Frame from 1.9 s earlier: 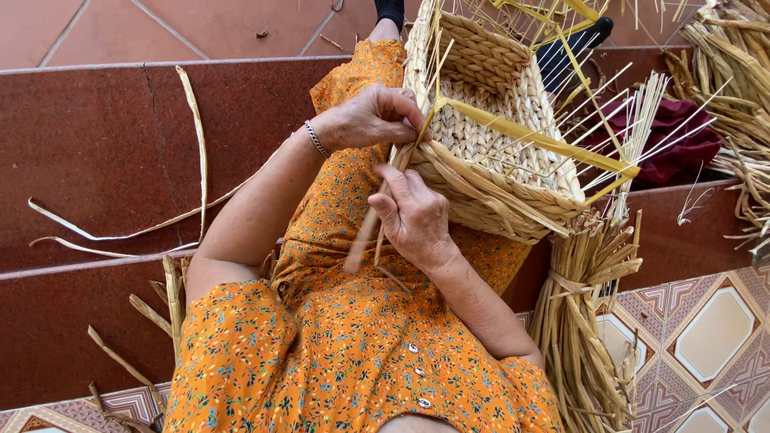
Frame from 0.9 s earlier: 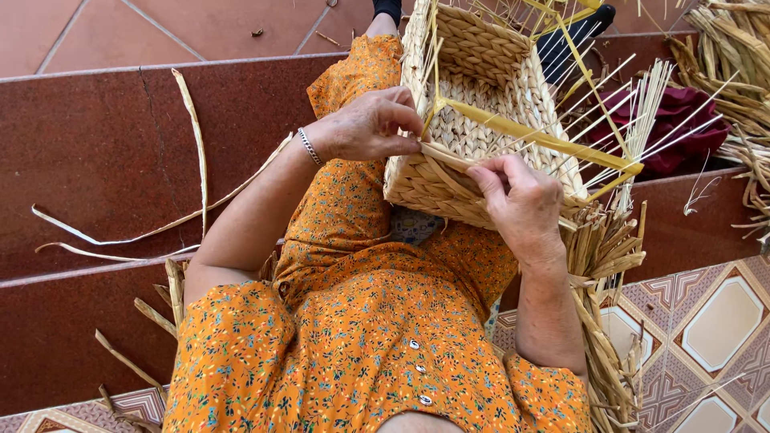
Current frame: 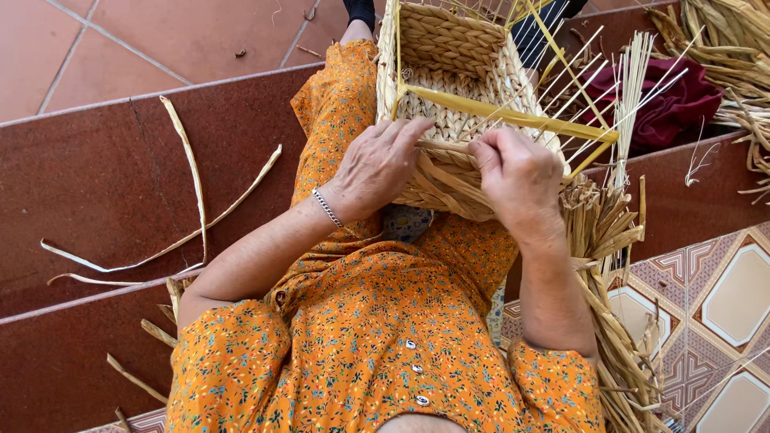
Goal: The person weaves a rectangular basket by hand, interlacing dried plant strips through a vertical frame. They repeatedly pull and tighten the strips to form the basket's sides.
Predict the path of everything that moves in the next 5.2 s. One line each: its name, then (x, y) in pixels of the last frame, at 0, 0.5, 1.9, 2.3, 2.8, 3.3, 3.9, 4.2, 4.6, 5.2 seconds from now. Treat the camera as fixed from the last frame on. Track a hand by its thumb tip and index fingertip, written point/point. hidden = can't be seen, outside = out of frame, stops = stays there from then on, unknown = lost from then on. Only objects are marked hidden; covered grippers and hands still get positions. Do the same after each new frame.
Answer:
rectangular woven basket with yellow frame: (464, 108) (472, 113) (479, 111) (480, 111) (474, 117) (477, 115) (476, 112) (484, 116) (479, 119) (503, 127)
left hand: (417, 151)/(424, 129) (414, 142)/(411, 141) (442, 168)/(466, 112) (452, 167)/(449, 154) (441, 169)/(468, 132) (437, 159)/(438, 155) (447, 151)/(468, 128) (445, 181)/(473, 156) (463, 172)/(476, 152) (477, 156)/(497, 128)
right hand: (468, 141)/(479, 144) (440, 151)/(469, 157) (471, 168)/(487, 157) (471, 161)/(470, 149) (478, 155)/(487, 149) (460, 171)/(484, 177) (469, 191)/(482, 174) (474, 179)/(485, 169) (497, 163)/(504, 160) (532, 208)/(538, 215)

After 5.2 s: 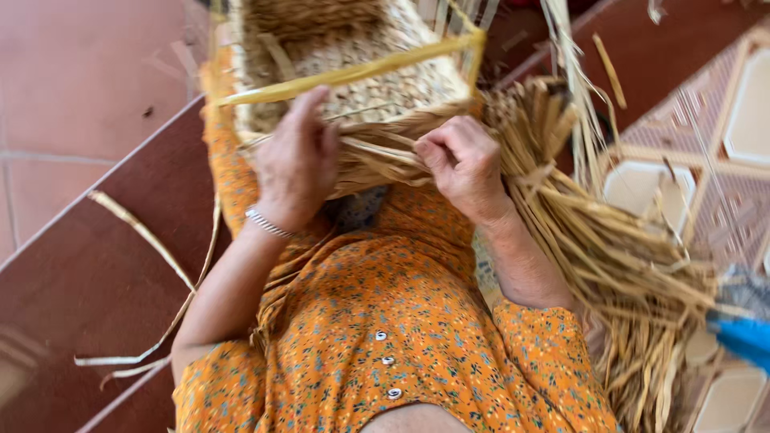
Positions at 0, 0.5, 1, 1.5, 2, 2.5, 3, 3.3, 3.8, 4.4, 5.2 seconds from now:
rectangular woven basket with yellow frame: (343, 82) (333, 83) (333, 83) (333, 83) (333, 83) (333, 83) (333, 83) (333, 83) (333, 83) (333, 83) (284, 93)
tied bundle of dried plant strips: (584, 216) (592, 215) (592, 210) (549, 212) (562, 214) (619, 189) (581, 191) (578, 188) (572, 177) stops
flat dried binding strip: (533, 179) (533, 179) (535, 163) (538, 156) (528, 158) (589, 169) (560, 144) (557, 126) (599, 120) hidden hidden
left hand: (333, 127)/(322, 94) (438, 157)/(457, 152) (528, 181)/(537, 162) (503, 181)/(512, 168) (515, 160)/(504, 159) (502, 126)/(499, 117) (525, 189)/(530, 157) (540, 152)/(532, 154) (582, 173)/(615, 152) (452, 241)/(465, 229) (257, 168)/(237, 149)
right hand: (425, 143)/(440, 144) (556, 179)/(564, 164) (547, 160)/(551, 159) (588, 152)/(581, 152) (494, 196)/(565, 150) (620, 204)/(624, 161) (572, 184)/(571, 154) (554, 168)/(603, 124) (646, 119)/(626, 112) (509, 118)/(520, 113) (325, 146)/(343, 142)

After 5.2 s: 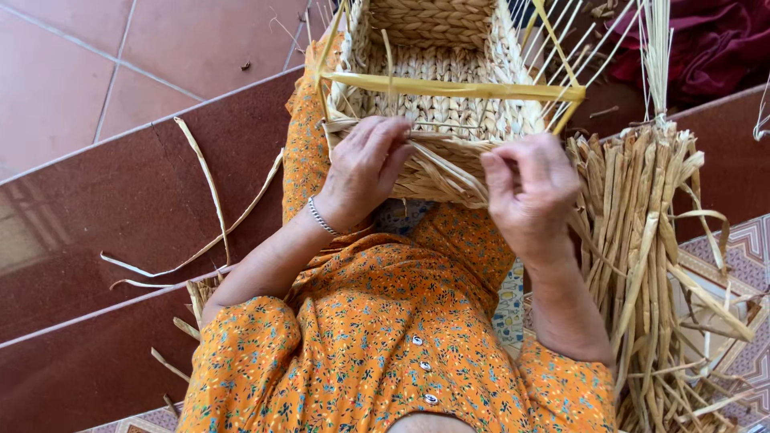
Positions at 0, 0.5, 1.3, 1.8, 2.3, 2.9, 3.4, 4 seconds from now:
rectangular woven basket with yellow frame: (436, 94) (438, 94) (443, 97) (437, 94) (438, 94) (446, 101) (445, 114) (441, 113)
long tan dried plant strip: hidden (597, 199) (584, 166) (608, 169) (595, 176) (592, 185) stops
left hand: (406, 148)/(405, 125) (403, 166)/(401, 157) (419, 143)/(424, 119) (436, 175)/(453, 151) (427, 187)/(446, 155) (359, 28)/(367, 19) (422, 147)/(431, 156) (426, 149)/(425, 147)
right hand: (483, 152)/(499, 155) (418, 138)/(441, 145) (482, 207)/(487, 185) (491, 211)/(498, 200) (464, 150)/(465, 139) (436, 154)/(437, 145) (411, 184)/(429, 153) (409, 191)/(439, 159)

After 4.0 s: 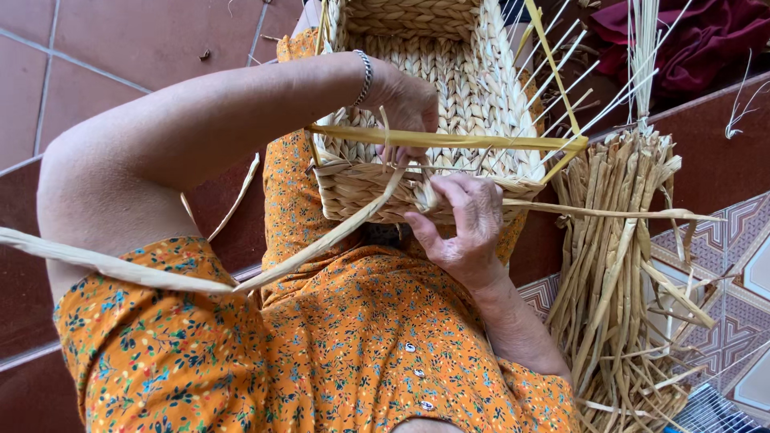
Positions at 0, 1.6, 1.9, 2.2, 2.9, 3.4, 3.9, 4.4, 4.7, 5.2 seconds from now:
rectangular woven basket with yellow frame: (423, 118) (428, 120) (424, 118) (425, 117) (426, 118) (426, 112) (421, 104) (425, 98) (429, 100) (441, 103)
long tan dried plant strip: (590, 213) (607, 223) (607, 220) (610, 220) (606, 231) (594, 249) (505, 199) (496, 215) (492, 223) (525, 225)
left hand: (416, 161)/(414, 157) (425, 37)/(393, 20) (431, 156)/(410, 159) (444, 166)/(432, 158) (452, 173)/(453, 171) (455, 133)/(462, 131) (385, 164)/(394, 151) (401, 157)/(421, 128) (400, 152)/(424, 135) (421, 163)/(435, 144)
right hand: (405, 211)/(437, 179) (417, 198)/(409, 182) (414, 196)/(418, 182) (418, 194)/(417, 181) (506, 180)/(516, 169) (480, 199)/(485, 195) (436, 111)/(458, 113) (493, 171)/(501, 180) (506, 195)/(518, 197) (630, 225)/(647, 228)

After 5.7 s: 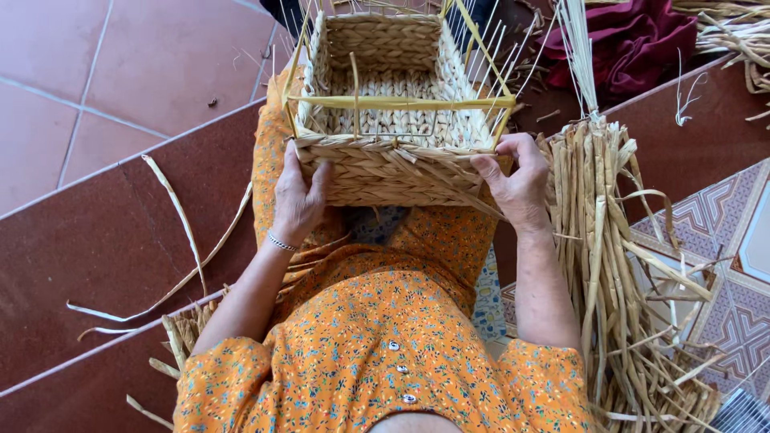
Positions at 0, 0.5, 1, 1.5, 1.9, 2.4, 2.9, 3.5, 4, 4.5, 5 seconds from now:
rectangular woven basket with yellow frame: (392, 114) (408, 138) (402, 147) (394, 148) (403, 142) (427, 143) (458, 140) (452, 135) (448, 134) (414, 137) (398, 138)
long tan dried plant strip: (472, 196) (490, 213) hidden hidden hidden hidden hidden hidden hidden hidden hidden
long tan dried plant strip: hidden hidden hidden hidden hidden hidden hidden hidden hidden (557, 157) (580, 201)
left hand: (328, 163)/(305, 135) (331, 152)/(298, 113) (436, 132)/(424, 124) (435, 195)/(431, 159) (422, 178)/(429, 161) (447, 164)/(456, 134) (452, 148)/(466, 127) (449, 150)/(464, 132) (449, 150)/(465, 134) (413, 173)/(429, 158) (414, 199)/(418, 180)
right hand: (474, 161)/(497, 152) (511, 162)/(538, 160) (458, 196)/(465, 178) (457, 156)/(463, 147) (462, 160)/(479, 150) (489, 188)/(510, 194) (561, 205)/(558, 207) (563, 180)/(573, 185) (553, 172)/(553, 176) (582, 169)/(582, 160) (449, 162)/(466, 170)

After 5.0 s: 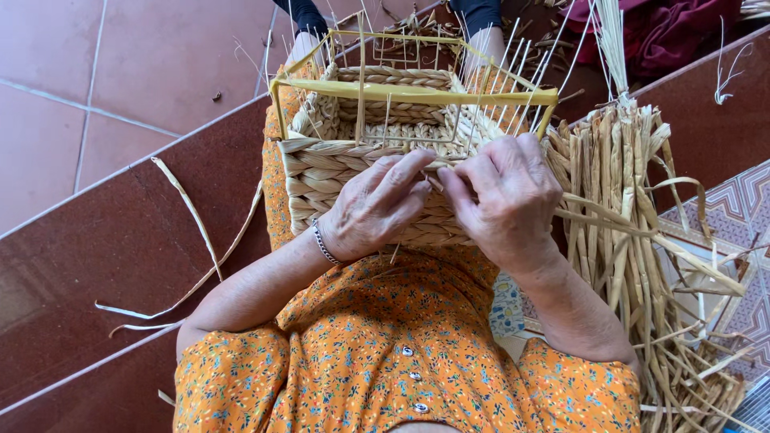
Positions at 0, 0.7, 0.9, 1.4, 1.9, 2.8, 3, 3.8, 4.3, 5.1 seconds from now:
rectangular woven basket with yellow frame: (395, 147) (397, 147) (394, 148) (404, 148) (403, 149) (414, 137) (439, 132) (425, 131) (403, 137) (395, 137)
long tan dried plant strip: (584, 204) (602, 228) (600, 213) (623, 223) (527, 219) (540, 222) (548, 219) (551, 217) (590, 239) (510, 197)
long tan dried plant strip: hidden hidden hidden hidden hidden hidden hidden (617, 128) (602, 181) (549, 174)
left hand: (415, 207)/(416, 188) (437, 166)/(452, 140) (430, 159)/(433, 141) (445, 202)/(475, 158) (452, 190)/(467, 174) (463, 149)/(486, 107) (459, 158)/(469, 91) (456, 157)/(465, 142) (433, 193)/(450, 171) (456, 148)/(468, 90)
right hand: (447, 169)/(464, 176) (472, 197)/(484, 188) (476, 204)/(482, 193) (504, 186)/(499, 167) (495, 175)/(518, 167) (566, 206)/(560, 208) (572, 202)/(571, 203) (634, 134)/(627, 128) (478, 169)/(492, 167) (488, 200)/(524, 188)

